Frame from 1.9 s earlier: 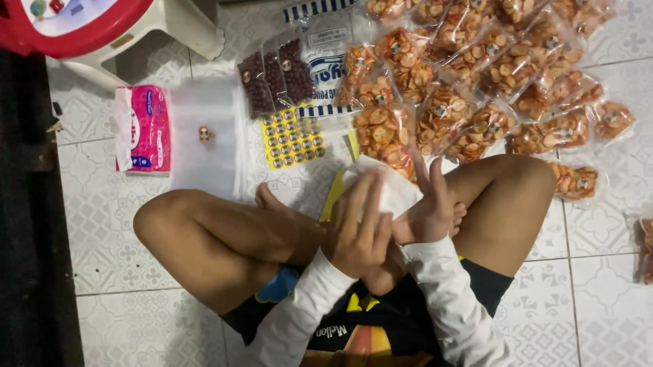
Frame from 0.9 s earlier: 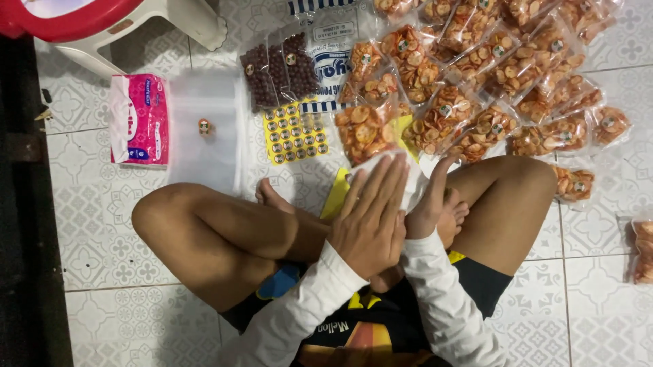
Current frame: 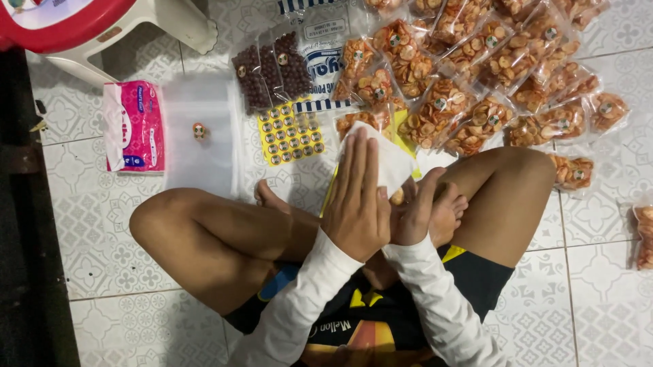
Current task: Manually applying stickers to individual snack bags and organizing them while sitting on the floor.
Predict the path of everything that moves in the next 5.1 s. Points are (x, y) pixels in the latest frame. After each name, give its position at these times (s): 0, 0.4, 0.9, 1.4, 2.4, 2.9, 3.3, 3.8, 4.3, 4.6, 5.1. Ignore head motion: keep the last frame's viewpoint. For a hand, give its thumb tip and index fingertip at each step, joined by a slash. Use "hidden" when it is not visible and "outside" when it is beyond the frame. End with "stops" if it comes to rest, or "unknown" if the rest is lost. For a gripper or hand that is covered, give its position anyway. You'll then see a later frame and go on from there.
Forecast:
white paper tissue: (380, 161) (377, 189) (313, 172) (325, 170) (294, 143) hidden hidden hidden hidden hidden hidden
clear bag of orange snacks: (365, 124) (392, 128) (359, 163) (342, 200) (320, 159) (342, 190) (340, 183) hidden hidden hidden (339, 189)
yellow sheet with a few round stickers: (400, 131) (400, 131) (400, 131) (381, 145) (391, 117) (320, 128) (308, 130) (315, 134) (319, 136) (320, 136) (307, 130)
left hand: (380, 186)/(376, 140) (387, 203)/(373, 167) (311, 161)/(319, 150) (345, 187)/(363, 181) (290, 154)/(307, 137) (326, 171)/(329, 164) (335, 161)/(354, 167) (335, 165)/(339, 161) (336, 166)/(334, 155) (336, 168)/(328, 153) (321, 182)/(343, 176)
right hand: (435, 169)/(452, 179) (431, 150)/(412, 124) (395, 187)/(377, 144) (353, 141)/(338, 109) (428, 131)/(434, 112) (351, 148)/(358, 121) (336, 168)/(338, 154) (337, 166)/(338, 161) (337, 166)/(343, 162) (336, 166)/(344, 160) (339, 172)/(341, 168)

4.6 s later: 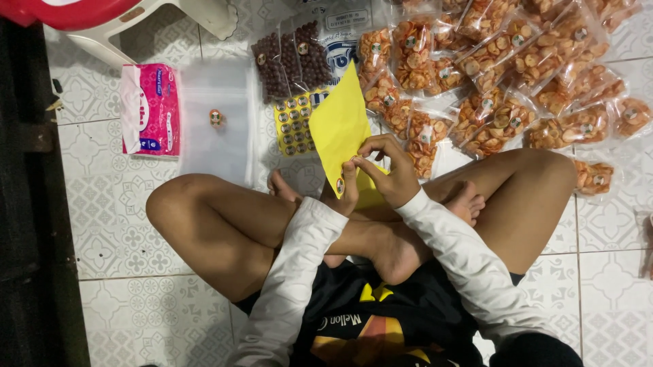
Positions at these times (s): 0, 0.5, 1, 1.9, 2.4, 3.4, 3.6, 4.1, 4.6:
white paper tissue: hidden hidden hidden (316, 139) (339, 150) (340, 155) (336, 154) (344, 156) (339, 155)
clear bag of orange snacks: hidden (352, 182) (373, 191) (346, 160) (369, 168) (373, 164) (370, 164) (377, 161) (372, 164)
yellow sheet with a few round stickers: (340, 127) (325, 121) (369, 127) (331, 159) stops
left hand: (352, 160)/(345, 146) (335, 174)/(356, 170) (322, 147)/(332, 148) (331, 128)/(338, 133) (357, 155)/(341, 125) (376, 176)/(345, 131) (369, 172)/(341, 132) (368, 172)/(347, 134) (361, 169)/(341, 132)
right hand: (354, 159)/(362, 153) (356, 165)/(358, 161) (405, 123)/(420, 104) (402, 150)/(424, 128) (381, 180)/(414, 157) (382, 179)/(410, 165) (383, 169)/(419, 158) (375, 172)/(399, 140) (363, 181)/(389, 148)

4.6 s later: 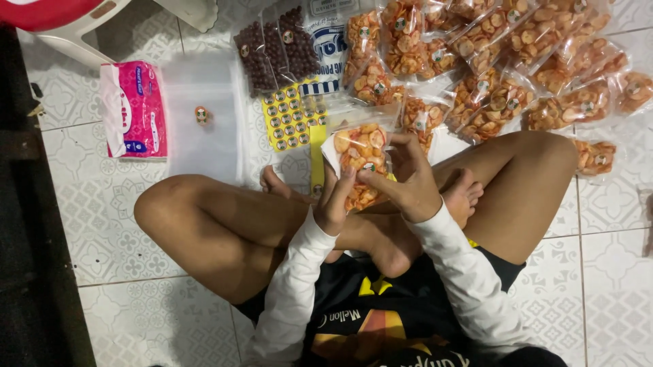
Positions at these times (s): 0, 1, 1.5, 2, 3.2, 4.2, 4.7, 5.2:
white paper tissue: (330, 151) (352, 143) (315, 130) (306, 131) (600, 216) (611, 157) (588, 183) (503, 171)
clear bag of orange snacks: (362, 161) (374, 150) (353, 151) (449, 63) (435, 57) stops
clear bag of orange snacks: (649, 224) (649, 224) (649, 224) (649, 224) outside outside outside (552, 141)
left hand: (353, 165)/(331, 127) (371, 173)/(379, 136) (310, 131)/(309, 105) (282, 120)/(293, 115) (620, 215)/(600, 184) (586, 162)/(583, 119) (596, 263)/(620, 212) (511, 220)/(526, 172)
right hand: (356, 177)/(381, 141) (414, 141)/(391, 118) (360, 153)/(374, 123) (449, 50)/(467, 33) (639, 227)/outside (588, 237)/(605, 196) (587, 214)/(573, 173) (532, 175)/(489, 142)

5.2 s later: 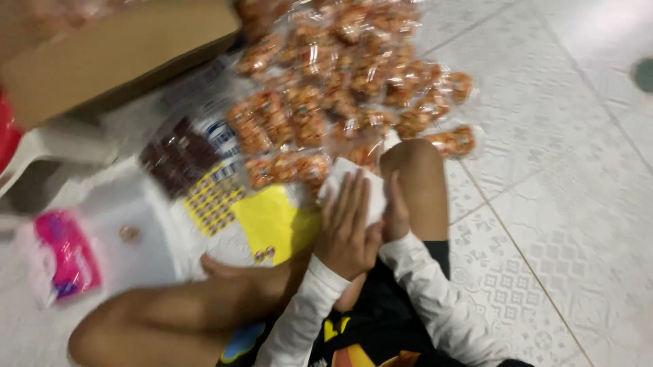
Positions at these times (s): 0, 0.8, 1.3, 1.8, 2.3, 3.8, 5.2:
white paper tissue: (355, 187) (286, 210) (293, 210) (286, 194) (290, 190) (294, 186) (300, 207)
clear bag of orange snacks: (352, 158) (274, 179) (286, 174) (284, 174) (292, 169) (298, 168) (287, 187)
left hand: (379, 221)/(370, 181) (321, 233)/(302, 200) (314, 227)/(302, 199) (305, 210)/(292, 184) (310, 207)/(294, 181) (315, 204)/(307, 178) (321, 229)/(311, 200)
right hand: (395, 178)/(358, 165) (322, 177)/(294, 174) (331, 172)/(309, 165) (314, 178)/(290, 174) (319, 184)/(302, 180) (333, 177)/(308, 173) (332, 176)/(309, 169)

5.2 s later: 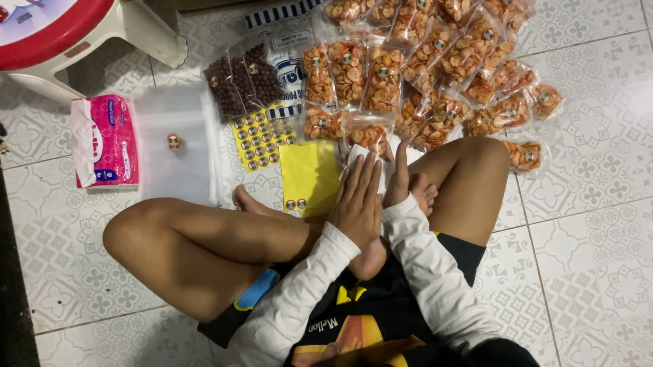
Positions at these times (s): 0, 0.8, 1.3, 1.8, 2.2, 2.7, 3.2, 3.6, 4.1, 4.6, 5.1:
white paper tissue: (367, 165) (350, 152) (335, 163) (324, 170) (317, 163) (295, 151) (251, 152) (251, 154) (259, 157) (260, 132) (234, 133)
clear bag of orange snacks: (368, 140) (370, 142) (364, 150) (349, 153) (344, 154) (316, 141) (266, 126) (262, 128) (264, 132) (285, 137) (262, 132)
yellow sheet with a few round stickers: (309, 178) (309, 178) (309, 178) (309, 178) (309, 178) (309, 178) (309, 178) (297, 189) (312, 145) (332, 147) (308, 179)
left hand: (379, 193)/(382, 161) (351, 156)/(335, 127) (325, 151)/(321, 135) (333, 138)/(345, 132) (320, 141)/(328, 139) (301, 139)/(322, 129) (234, 122)/(251, 110) (234, 125)/(252, 114) (245, 128)/(247, 121) (282, 127)/(255, 131) (256, 123)/(242, 121)
right hand: (404, 146)/(375, 133) (371, 149)/(377, 127) (358, 156)/(371, 131) (359, 145)/(363, 130) (355, 144)/(355, 139) (387, 134)/(370, 129) (336, 164)/(342, 160) (321, 173)/(332, 147) (337, 125)/(349, 105) (354, 126)/(361, 107) (327, 151)/(332, 129)

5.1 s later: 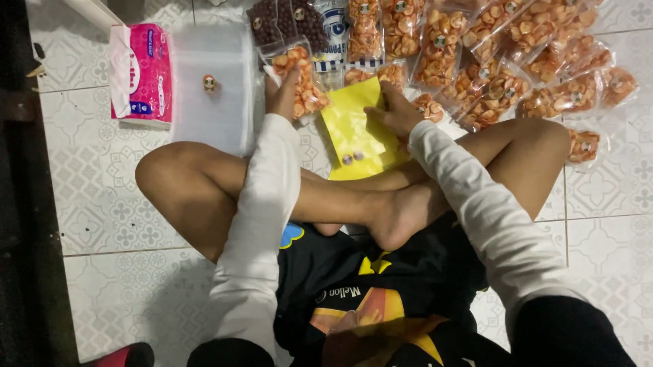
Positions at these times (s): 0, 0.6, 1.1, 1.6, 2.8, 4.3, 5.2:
white paper tissue: (271, 76) (302, 76) hidden hidden hidden hidden hidden
clear bag of orange snacks: (300, 80) (324, 91) (331, 101) stops
yellow sheet with a few round stickers: (357, 120) (365, 92) (358, 78) (359, 79) stops
left hand: (297, 67)/(280, 66) (320, 75)/(296, 67) (329, 84)/(340, 86) (328, 85)/(337, 84) (351, 82)/(347, 88) (335, 87)/(335, 85) (330, 85)/(325, 84)
right hand: (366, 108)/(373, 87) (377, 102)/(379, 91) (354, 115)/(360, 108) (357, 117)/(362, 117) (358, 117)/(359, 118) (360, 117)/(361, 114) (358, 118)/(361, 120)

